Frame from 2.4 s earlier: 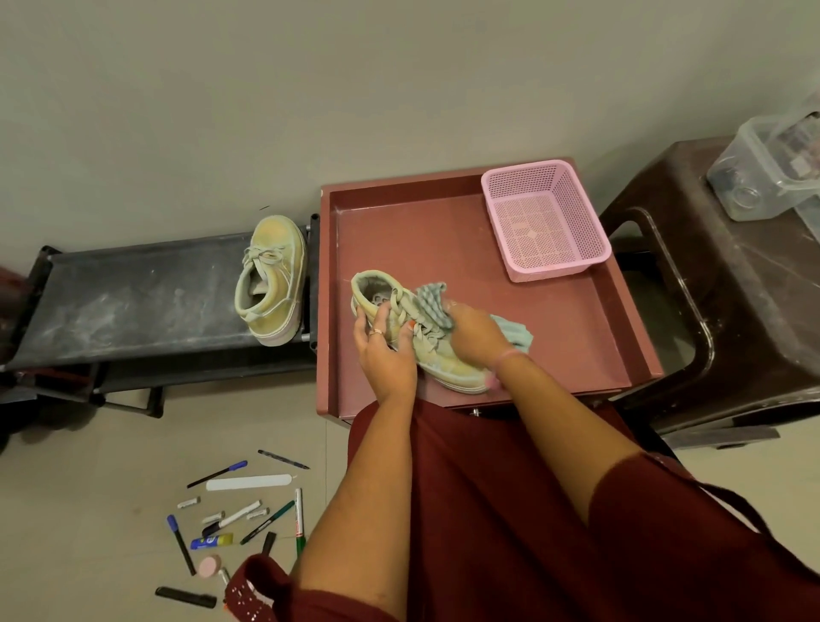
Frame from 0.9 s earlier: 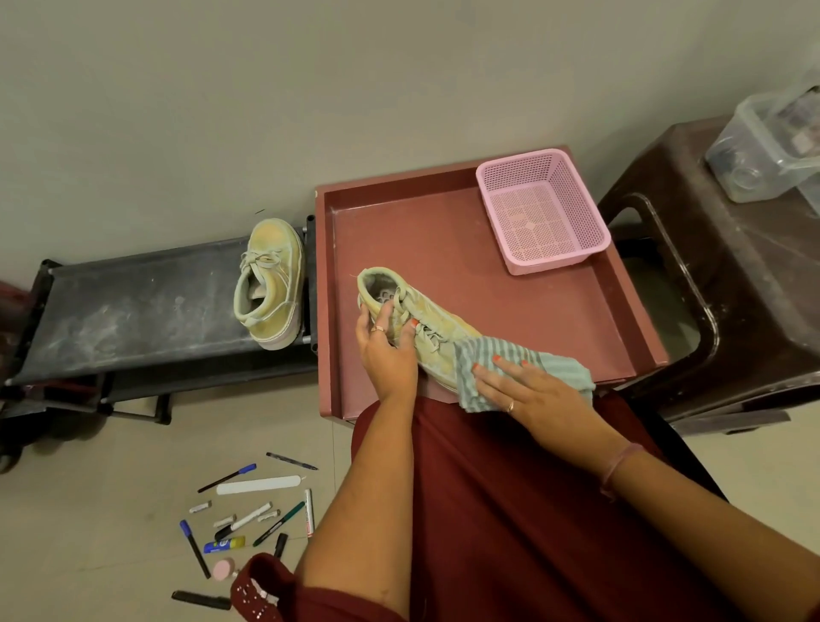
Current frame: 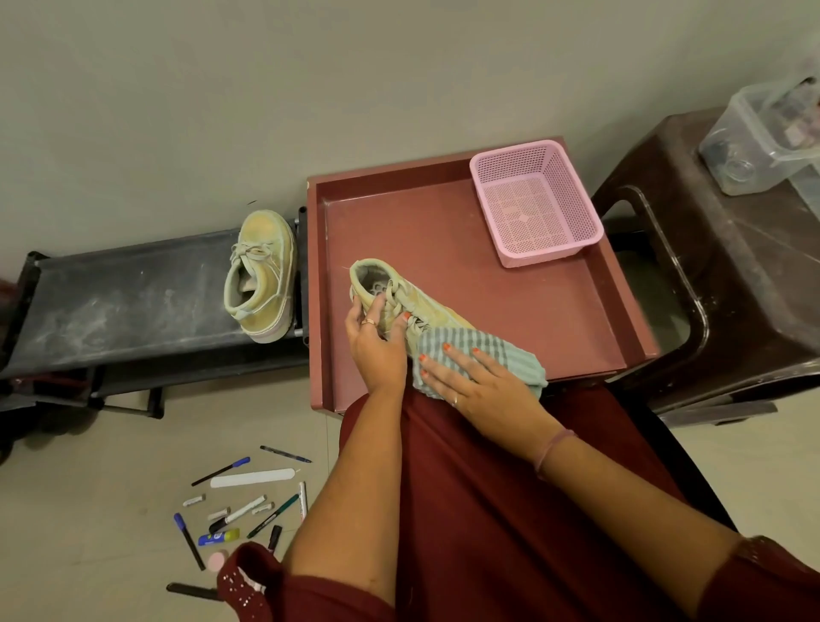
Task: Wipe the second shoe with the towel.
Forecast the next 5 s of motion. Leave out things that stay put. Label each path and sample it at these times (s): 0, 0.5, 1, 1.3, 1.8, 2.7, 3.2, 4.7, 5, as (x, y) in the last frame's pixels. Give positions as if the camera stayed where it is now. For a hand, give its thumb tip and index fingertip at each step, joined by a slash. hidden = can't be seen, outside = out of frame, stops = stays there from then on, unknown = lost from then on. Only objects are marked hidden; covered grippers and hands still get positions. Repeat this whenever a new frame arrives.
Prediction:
blue-green striped towel: (479, 358) (478, 334) (509, 371) (458, 317) (484, 352) (464, 319) (494, 342) (490, 351) (503, 374)
right hand: (460, 394)/(429, 374) (492, 355)/(464, 311) (518, 411)/(487, 345) (474, 334)/(449, 298) (511, 377)/(480, 327) (470, 334)/(435, 288) (503, 374)/(463, 323) (470, 384)/(451, 353) (498, 408)/(467, 374)

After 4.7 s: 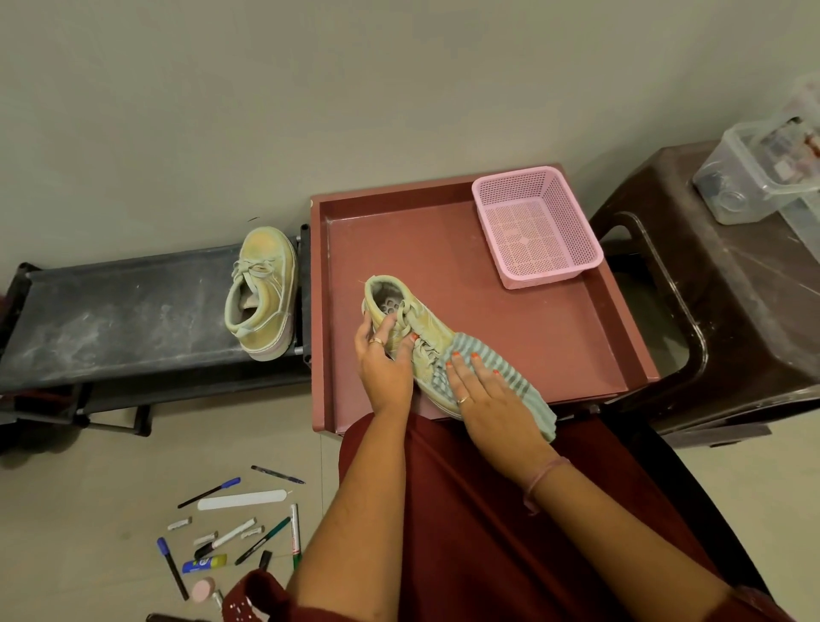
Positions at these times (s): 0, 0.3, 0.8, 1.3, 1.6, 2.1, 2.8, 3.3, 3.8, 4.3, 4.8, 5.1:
pale yellow lace-up sneaker: (424, 344) (424, 344) (425, 344) (425, 344) (424, 344) (425, 346) (426, 345) (427, 341) (427, 340) (428, 335) (410, 330) (406, 344)
blue-green striped towel: (495, 373) (508, 396) (517, 403) (518, 397) (496, 375) (486, 366) (491, 374) (507, 400) (496, 382) (492, 388) (469, 349) (452, 335)
left hand: (411, 336)/(395, 314) (413, 334)/(395, 313) (413, 334)/(395, 313) (413, 335)/(395, 313) (412, 335)/(395, 313) (412, 336)/(394, 314) (413, 332)/(395, 308) (518, 409)/(423, 384) (496, 398)/(416, 374) (486, 389)/(414, 368) (472, 386)/(401, 352) (433, 415)/(381, 368)
right hand: (475, 407)/(455, 374) (504, 432)/(471, 396) (499, 439)/(468, 404) (496, 430)/(470, 400) (498, 421)/(465, 375) (504, 405)/(481, 344) (514, 416)/(484, 354) (508, 412)/(484, 363) (500, 388)/(477, 343) (514, 429)/(480, 367) (497, 396)/(460, 334) (480, 378)/(442, 315)

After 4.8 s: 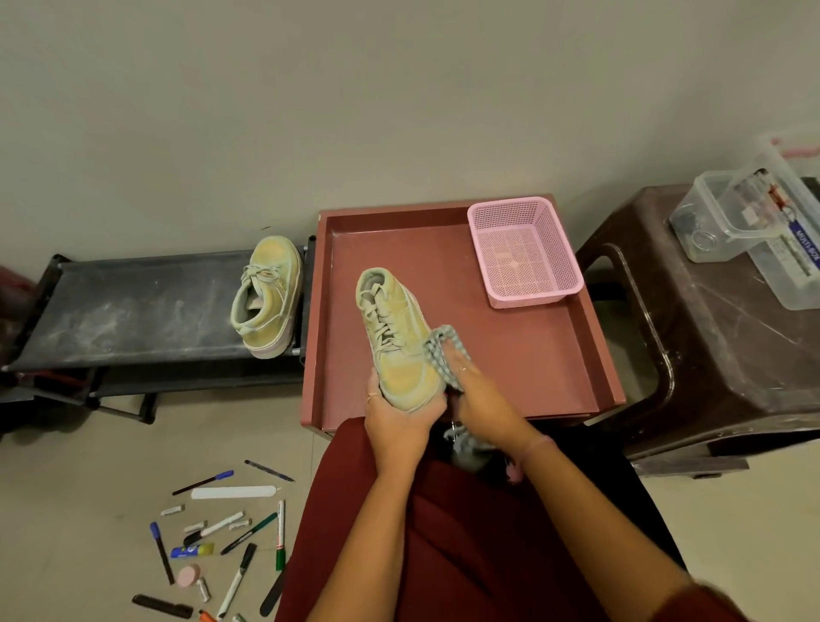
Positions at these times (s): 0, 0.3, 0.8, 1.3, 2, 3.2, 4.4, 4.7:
pale yellow lace-up sneaker: (395, 339) (389, 351) (366, 363) stops
blue-green striped towel: (448, 360) (432, 346) (402, 376) (400, 372) (440, 353) (409, 326) (410, 330) (406, 341)
left hand: (446, 393)/(386, 359) (405, 416)/(365, 372) (355, 405)/(328, 389) (340, 387)/(329, 384) (346, 386)/(322, 382) (361, 390)/(322, 376) (361, 391)/(326, 373) (355, 383)/(322, 374)
right hand: (471, 406)/(442, 346) (455, 387)/(425, 327) (426, 425)/(395, 362) (422, 421)/(394, 349) (456, 390)/(439, 331) (421, 373)/(391, 314) (432, 367)/(403, 306) (413, 390)/(389, 324)

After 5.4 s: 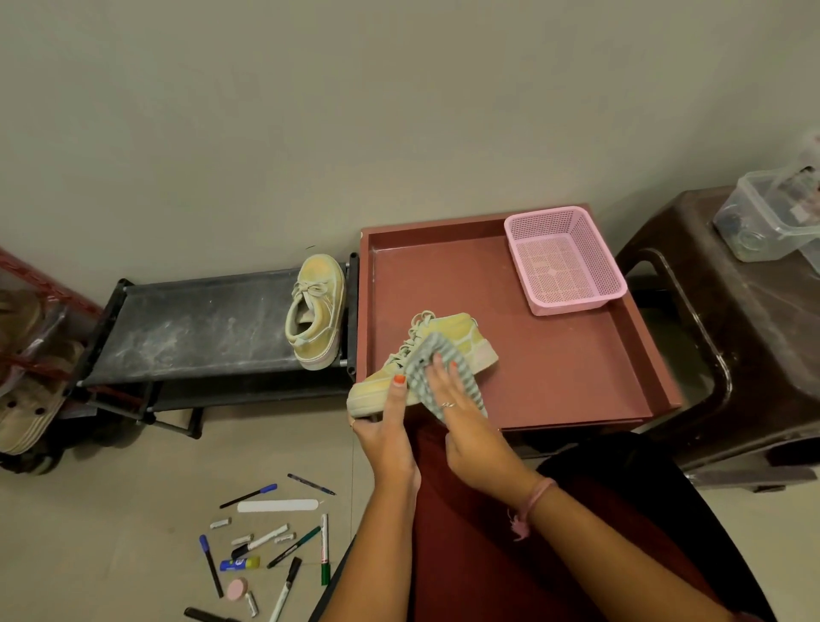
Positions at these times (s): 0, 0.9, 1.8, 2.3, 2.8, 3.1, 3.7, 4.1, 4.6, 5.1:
pale yellow lace-up sneaker: (418, 363) (423, 362) (425, 363) (422, 369) (419, 367) (414, 366) (414, 365) (421, 363) (482, 352) (493, 367)
blue-green striped towel: (441, 372) (465, 360) (480, 334) (470, 352) (463, 348) (461, 360) (465, 351) (491, 374) (561, 388) (571, 411)
left hand: (406, 378)/(383, 374) (409, 381)/(375, 378) (416, 383)/(377, 378) (416, 384)/(379, 379) (403, 379)/(374, 381) (390, 382)/(373, 384) (383, 388)/(372, 384) (364, 394)/(363, 389) (428, 358)/(440, 356) (480, 363)/(507, 367)
right hand: (458, 421)/(439, 355) (477, 402)/(460, 339) (495, 376)/(461, 316) (486, 388)/(447, 332) (466, 404)/(441, 340) (481, 405)/(450, 353) (485, 396)/(459, 335) (502, 378)/(473, 344) (569, 392)/(560, 334) (563, 414)/(545, 350)

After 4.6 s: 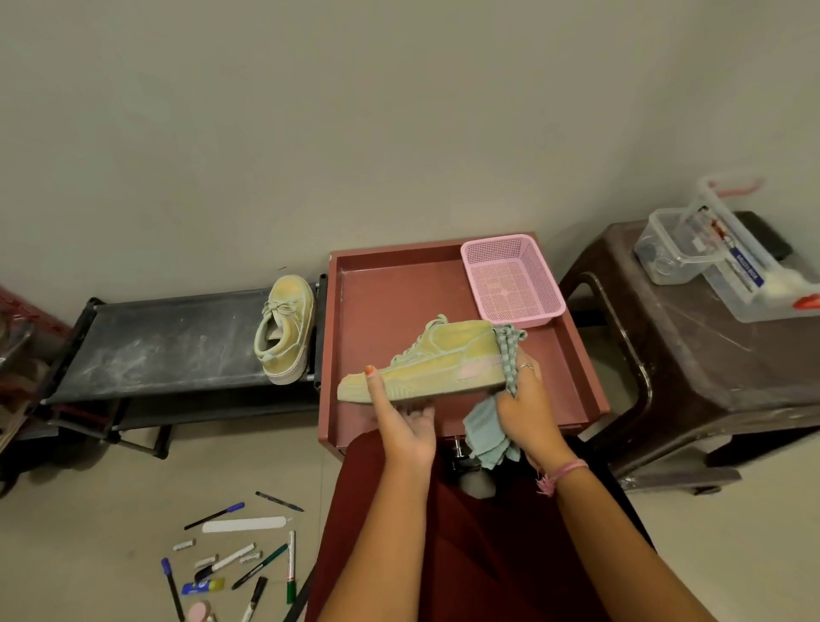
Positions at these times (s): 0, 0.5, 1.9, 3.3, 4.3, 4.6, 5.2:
pale yellow lace-up sneaker: (432, 364) (438, 377) (403, 405) (389, 422) (385, 407) (393, 401) (361, 415)
blue-green striped towel: (500, 395) (500, 413) (416, 386) (400, 417) (409, 413) (435, 412) (362, 402)
left hand: (383, 370)/(396, 368) (425, 373)/(451, 376) (389, 404)/(425, 394) (388, 426)/(413, 407) (375, 408)/(409, 403) (367, 407)/(393, 406) (337, 408)/(357, 386)
right hand: (506, 398)/(499, 347) (494, 415)/(478, 360) (433, 440)/(421, 375) (438, 461)/(392, 414) (431, 455)/(409, 403) (441, 452)/(421, 400) (405, 454)/(358, 391)

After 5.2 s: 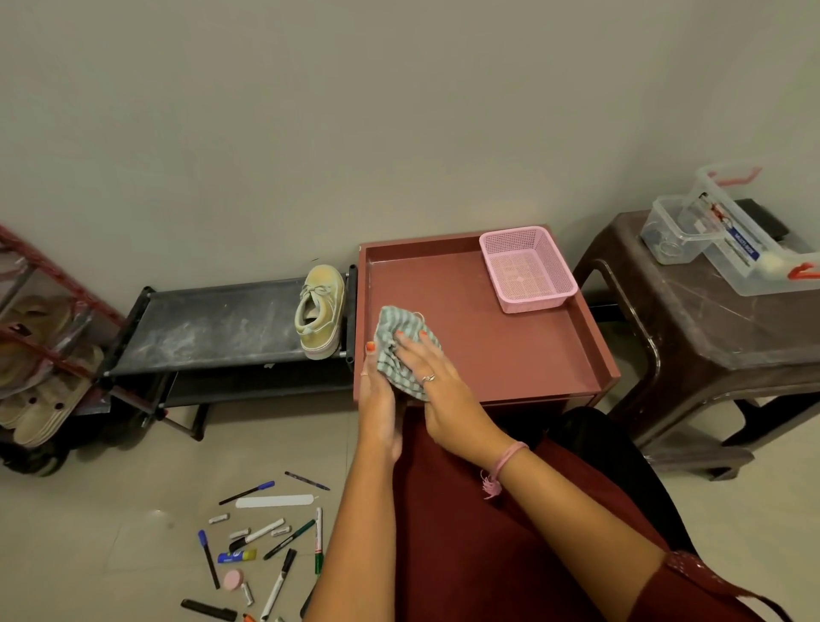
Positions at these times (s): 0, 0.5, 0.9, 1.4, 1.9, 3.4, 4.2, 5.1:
pale yellow lace-up sneaker: (400, 359) (378, 363) (384, 370) (389, 362) (386, 361) (407, 362) (398, 357) (400, 353)
blue-green striped towel: (401, 348) (382, 340) (421, 365) (414, 356) (414, 352) (438, 344) (439, 352) (451, 356)
left hand: (382, 347)/(395, 339) (396, 375)/(389, 362) (398, 392)/(359, 364) (402, 387)/(366, 354) (397, 388)/(364, 357) (414, 406)/(390, 357) (411, 381)/(377, 361) (408, 379)/(333, 347)
right hand: (437, 395)/(399, 335) (420, 381)/(381, 325) (447, 405)/(431, 365) (437, 401)/(424, 346) (427, 393)/(413, 340) (447, 362)/(434, 347) (444, 375)/(435, 328) (452, 356)/(444, 343)

